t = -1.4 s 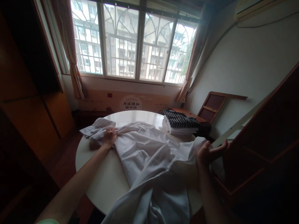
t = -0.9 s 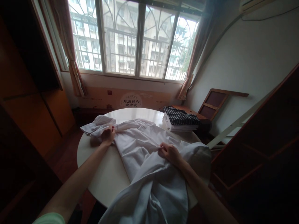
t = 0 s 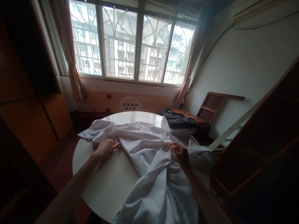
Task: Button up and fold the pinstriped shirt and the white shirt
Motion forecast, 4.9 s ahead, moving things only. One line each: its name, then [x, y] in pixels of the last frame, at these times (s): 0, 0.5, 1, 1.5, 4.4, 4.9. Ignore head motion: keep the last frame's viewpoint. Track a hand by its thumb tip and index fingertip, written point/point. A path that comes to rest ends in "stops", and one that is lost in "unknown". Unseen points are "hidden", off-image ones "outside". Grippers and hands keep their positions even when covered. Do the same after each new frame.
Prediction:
white shirt: [150, 157] [146, 157] [145, 156] [145, 156] [142, 156] [141, 158]
left hand: [121, 143]/[114, 150] [123, 141]/[123, 135] [124, 133]/[125, 134] [129, 132]/[129, 132] [105, 159]/[109, 153] [114, 161]/[116, 160]
right hand: [171, 145]/[169, 146] [160, 158]/[157, 153] [159, 155]/[158, 154] [160, 156]/[158, 155] [174, 152]/[180, 152] [154, 178]/[154, 171]

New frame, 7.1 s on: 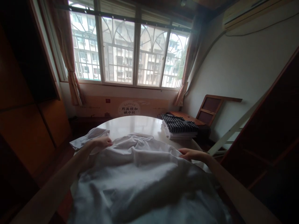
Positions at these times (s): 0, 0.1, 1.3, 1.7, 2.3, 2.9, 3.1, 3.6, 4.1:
left hand: [111, 142]/[109, 143] [110, 138]/[109, 141] [118, 141]/[120, 138] [136, 140]/[140, 138] [208, 204]/[211, 208] [214, 210]/[216, 214] unknown
right hand: [179, 157]/[177, 156] [183, 150]/[181, 149] [174, 153]/[173, 149] [169, 147]/[168, 143] [171, 145]/[167, 142] [169, 144]/[167, 143] [164, 143]/[168, 141] stops

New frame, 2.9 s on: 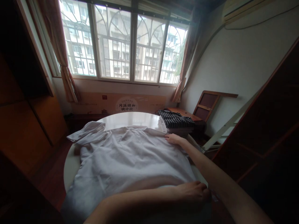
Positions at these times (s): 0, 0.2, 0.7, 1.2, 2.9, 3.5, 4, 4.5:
right hand: [165, 139]/[164, 139] [160, 138]/[165, 137] [161, 140]/[164, 137] [161, 141]/[164, 137] [147, 130]/[149, 131] [151, 132]/[150, 129] [148, 131]/[149, 129] [148, 131]/[151, 128]

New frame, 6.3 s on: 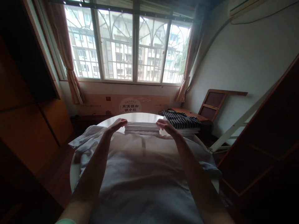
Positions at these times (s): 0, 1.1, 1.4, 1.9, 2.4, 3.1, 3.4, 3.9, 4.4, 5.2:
left hand: [127, 122]/[124, 126] [137, 131]/[139, 130] [135, 131]/[139, 133] [137, 146]/[142, 144] [147, 148]/[139, 148] [142, 129]/[139, 131] [143, 128]/[143, 132] [133, 143]/[144, 131] unknown
right hand: [156, 124]/[159, 127] [152, 123]/[152, 116] [153, 134]/[147, 126] [151, 143]/[146, 136] [148, 139]/[145, 135] [145, 134]/[142, 129] [143, 133]/[138, 129] [149, 125]/[147, 121] [148, 127]/[146, 123] [153, 122]/[152, 119]

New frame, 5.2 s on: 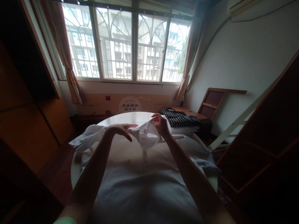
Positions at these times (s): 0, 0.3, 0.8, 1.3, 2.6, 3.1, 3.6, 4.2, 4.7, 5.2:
left hand: [132, 140]/[141, 130] [139, 132]/[138, 133] [138, 126]/[137, 128] [132, 120]/[131, 112] [102, 134]/[102, 136] [85, 147]/[88, 145] [86, 131]/[84, 130] [117, 136]/[116, 133] [114, 134]/[114, 134] [117, 133]/[117, 134]
right hand: [152, 121]/[151, 118] [148, 124]/[148, 118] [153, 136]/[151, 125] [152, 123]/[154, 114] [149, 137]/[149, 133] stops

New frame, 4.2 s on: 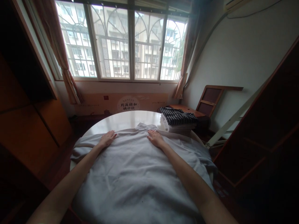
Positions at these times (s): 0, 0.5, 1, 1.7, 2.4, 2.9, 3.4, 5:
left hand: [115, 135]/[115, 132] [113, 133]/[113, 133] [116, 132]/[116, 133] [117, 129]/[118, 129] [124, 135]/[122, 131] [124, 135]/[122, 131] [124, 136]/[122, 131] [198, 192]/[203, 181]

